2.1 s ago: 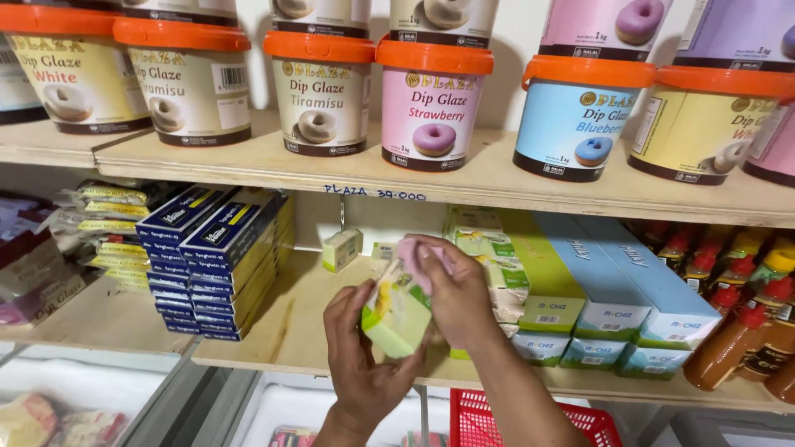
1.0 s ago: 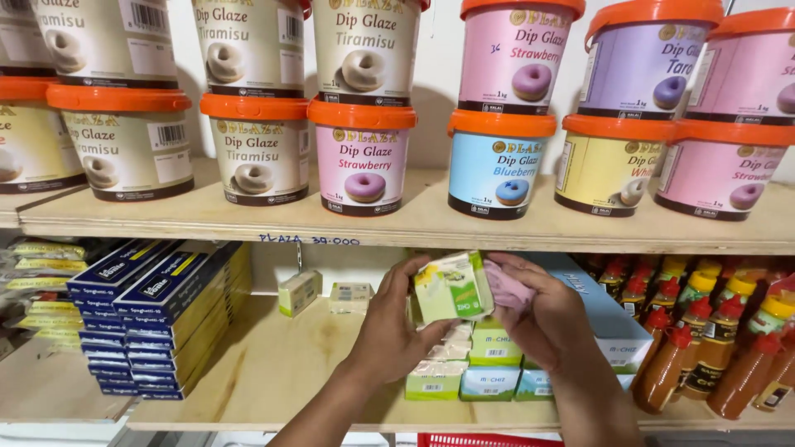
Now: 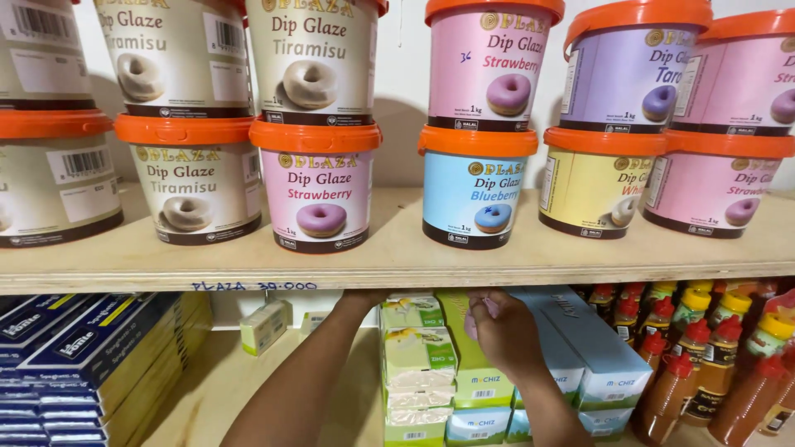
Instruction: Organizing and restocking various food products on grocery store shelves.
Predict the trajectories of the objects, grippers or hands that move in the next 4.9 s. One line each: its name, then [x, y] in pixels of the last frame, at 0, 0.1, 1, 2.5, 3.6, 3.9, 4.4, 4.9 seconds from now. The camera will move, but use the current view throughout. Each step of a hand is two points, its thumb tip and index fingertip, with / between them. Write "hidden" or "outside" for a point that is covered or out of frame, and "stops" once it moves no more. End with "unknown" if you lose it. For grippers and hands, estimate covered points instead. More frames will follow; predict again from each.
pink cleaning cloth: [479, 317] [479, 316] [450, 384] [473, 365] [495, 352] outside [310, 384] outside
small cream cheese pack: [313, 323] [313, 323] [327, 403] [426, 324] [415, 291] stops
green and cream cheese pack: [265, 325] [265, 325] [265, 325] [265, 325] [265, 325] [275, 330] [280, 436] [304, 404]
left hand: [391, 271]/[382, 248] [387, 268]/[376, 246] [355, 416]/[309, 373] [451, 337]/[407, 319] [349, 297]/[327, 280] [285, 349]/[257, 330] outside [288, 446]/[281, 438]
right hand: [476, 304]/[470, 302] [475, 305]/[471, 301] [458, 368]/[455, 352] [470, 358]/[472, 337] [482, 350]/[478, 339] outside/[394, 418] [319, 385]/[313, 382] [341, 428]/[310, 405]

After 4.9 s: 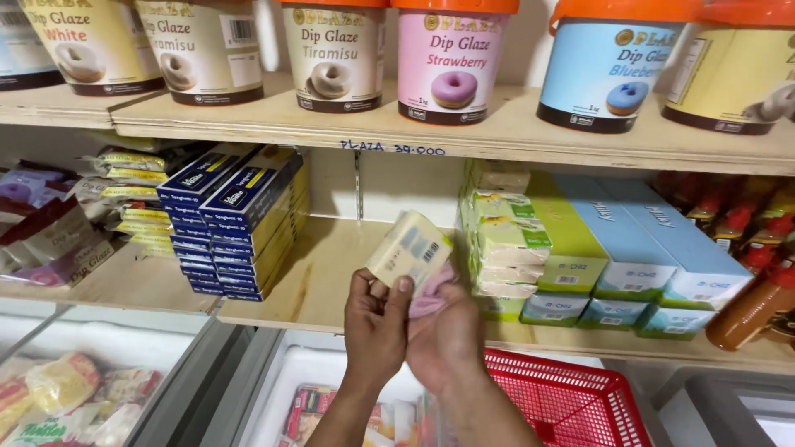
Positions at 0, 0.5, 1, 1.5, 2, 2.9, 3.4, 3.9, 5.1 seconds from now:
pink cleaning cloth: [434, 291] [568, 233] [556, 204] [572, 216] [282, 294] [240, 301] hidden hidden [223, 261]
green and cream cheese pack: [409, 253] [512, 217] [516, 196] [510, 201] stops
blue spaghetti box: [252, 181] [252, 181] [252, 181] [252, 181] [252, 181] [290, 216] [413, 275] [434, 266] [430, 264]
blue spaghetti box: hidden hidden hidden hidden hidden [254, 192] [254, 192] [254, 192] [269, 204]
left hand: [399, 279]/[391, 274] [480, 246]/[489, 202] [497, 204]/[494, 180] [441, 244]/[441, 228] [294, 288]/[304, 264] [282, 289]/[225, 258] [400, 332]/[397, 305] [421, 316]/[425, 297] [254, 256]/[201, 229]
right hand: [440, 274]/[414, 255] [547, 217]/[542, 199] [522, 212]/[538, 197] [573, 201]/[580, 193] [313, 277]/[325, 238] [289, 246]/[279, 249] [421, 304]/[428, 319] [443, 322]/[445, 300] [268, 217]/[263, 233]

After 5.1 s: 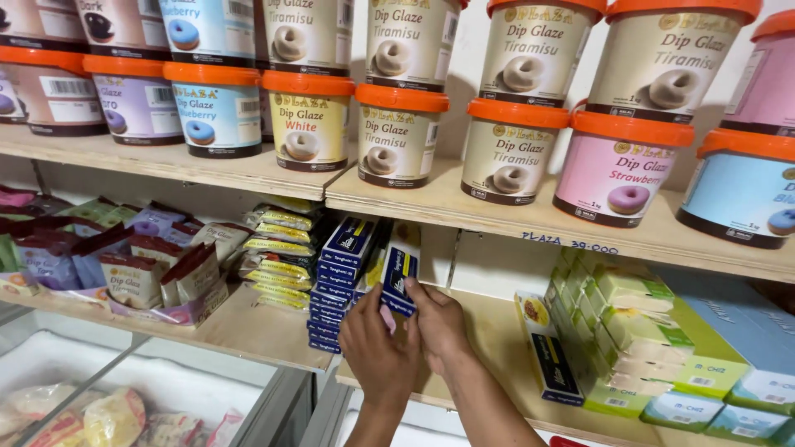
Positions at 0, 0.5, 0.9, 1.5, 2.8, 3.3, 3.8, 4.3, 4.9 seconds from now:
pink cleaning cloth: [388, 319] [462, 380] [470, 379] [481, 379] [555, 408] hidden hidden hidden hidden
blue spaghetti box: [401, 264] [493, 339] [514, 337] [511, 327] stops
blue spaghetti box: hidden [388, 256] [388, 256] [388, 256] [546, 346] [548, 338] stops
blue spaghetti box: hidden hidden hidden hidden [403, 271] [403, 271] [403, 271] [386, 271] [468, 317]
left hand: [412, 317]/[375, 287] [507, 398]/[492, 365] [522, 397]/[517, 368] [494, 366]/[482, 336] [576, 413]/[562, 368] [571, 403]/[563, 365] [546, 381]/[542, 344] [392, 310]/[360, 291] [483, 377]/[472, 339]
right hand: [410, 278]/[398, 292] [505, 360]/[504, 358] [550, 400]/[548, 368] [506, 372]/[510, 348] [573, 378]/[555, 377] [579, 402]/[594, 408] [561, 387]/[578, 409] [394, 299]/[390, 323] [479, 345]/[466, 352]

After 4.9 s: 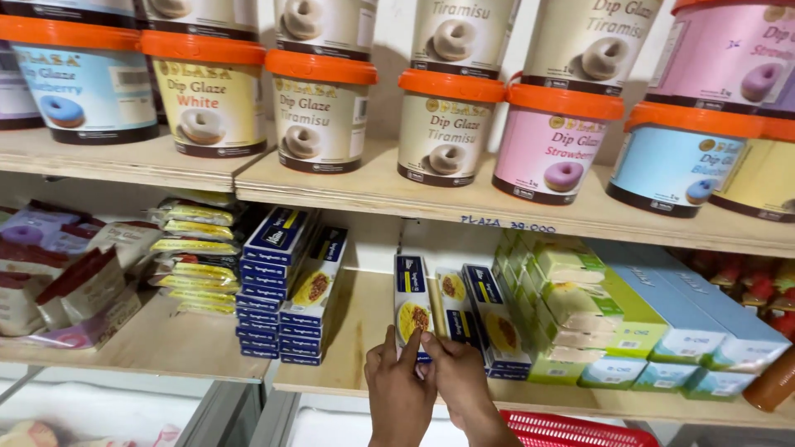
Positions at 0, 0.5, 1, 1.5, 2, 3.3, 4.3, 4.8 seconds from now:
blue spaghetti box: [412, 308] [433, 312] [419, 300] [419, 300] [419, 300] [419, 300] hidden hidden
blue spaghetti box: [280, 231] [280, 231] [280, 231] [270, 238] [390, 275] [464, 303] stops
blue spaghetti box: hidden hidden hidden hidden [277, 237] [277, 237] [418, 309] [438, 312]
left hand: [432, 367]/[419, 330] [440, 373]/[437, 340] [375, 324]/[354, 299] [284, 268]/[231, 237] [408, 336]/[361, 301] [358, 310]/[322, 282] [442, 367]/[425, 329] [444, 371]/[439, 337]
right hand: [427, 335]/[415, 343] [447, 357]/[452, 359] [388, 319]/[388, 318] [291, 248]/[285, 272] [403, 308]/[394, 299] [396, 343]/[405, 318] [437, 327]/[430, 332] [448, 368]/[456, 342]

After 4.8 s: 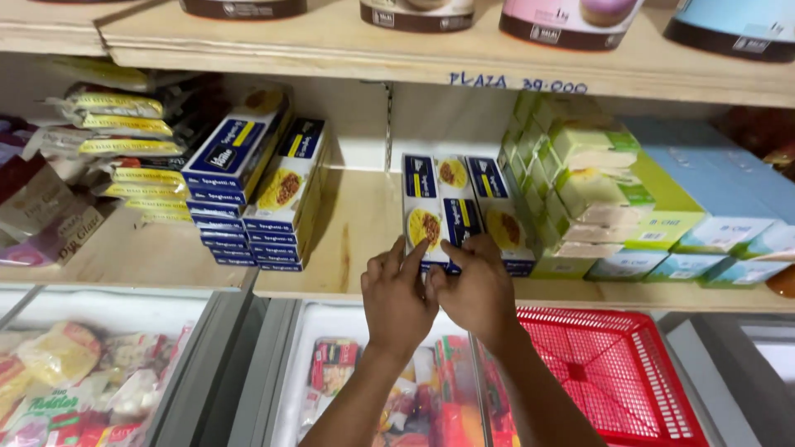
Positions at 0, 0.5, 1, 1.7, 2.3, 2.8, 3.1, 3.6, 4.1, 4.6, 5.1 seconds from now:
pink cleaning cloth: hidden hidden hidden hidden hidden hidden hidden [397, 261] [338, 273] [281, 284] [226, 295]
blue spaghetti box: [236, 139] [236, 139] [249, 151] [414, 179] [501, 214] [496, 208] stops
blue spaghetti box: hidden hidden hidden [263, 162] [263, 162] [263, 162] [267, 167] [427, 214] [464, 211] [456, 205] [456, 205]
left hand: [432, 277]/[425, 241] [401, 255]/[377, 220] [262, 199]/[187, 168] [427, 277]/[390, 232] [487, 285]/[480, 255] [394, 263]/[363, 234] [279, 221]/[214, 185] [441, 275]/[432, 239] [475, 273]/[471, 243] [307, 224]/[241, 193] [232, 213]/[171, 190]
right hand: [437, 273]/[446, 245] [420, 252]/[430, 227] [292, 224]/[295, 214] [450, 219]/[433, 219] [504, 276]/[530, 246] [438, 263]/[472, 211] [288, 231]/[280, 230] [444, 233]/[428, 239] [486, 273]/[485, 246] [365, 273]/[367, 254] [317, 273]/[325, 256]

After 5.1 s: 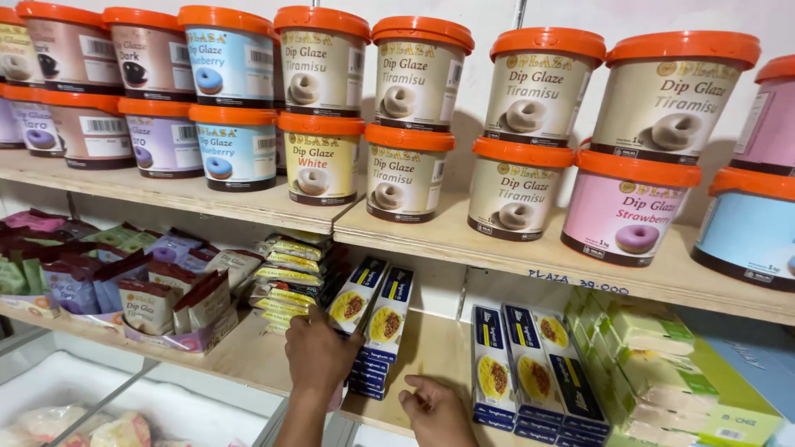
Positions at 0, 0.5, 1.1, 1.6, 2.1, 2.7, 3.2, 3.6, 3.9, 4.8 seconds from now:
pink cleaning cloth: [335, 397] hidden hidden [323, 427] [446, 445] outside [376, 437] [276, 423] [295, 395] outside
blue spaghetti box: [355, 296] [436, 332] [498, 348] stops
blue spaghetti box: [389, 313] [389, 313] [389, 313] [396, 314] [509, 341] [570, 359] stops
blue spaghetti box: hidden [352, 303] [352, 303] [352, 303] [352, 303] [352, 303] [352, 303] [352, 305] [359, 301] [533, 361]
left hand: [356, 331]/[320, 306] [457, 374]/[428, 344] [502, 414]/[496, 378] [401, 359]/[365, 327] [528, 411]/[505, 368] [588, 412]/[582, 395] [489, 373]/[477, 351] [354, 343]/[321, 321] [368, 331]/[345, 307] [561, 440]/[541, 395]
right hand: [403, 396]/[410, 381] [472, 371]/[463, 364] [504, 407]/[512, 381] [422, 377]/[424, 367] [525, 377]/[524, 354] [588, 424]/[595, 409] [525, 405]/[536, 379] [386, 375]/[394, 354] [405, 372]/[412, 352] [553, 391]/[541, 386]

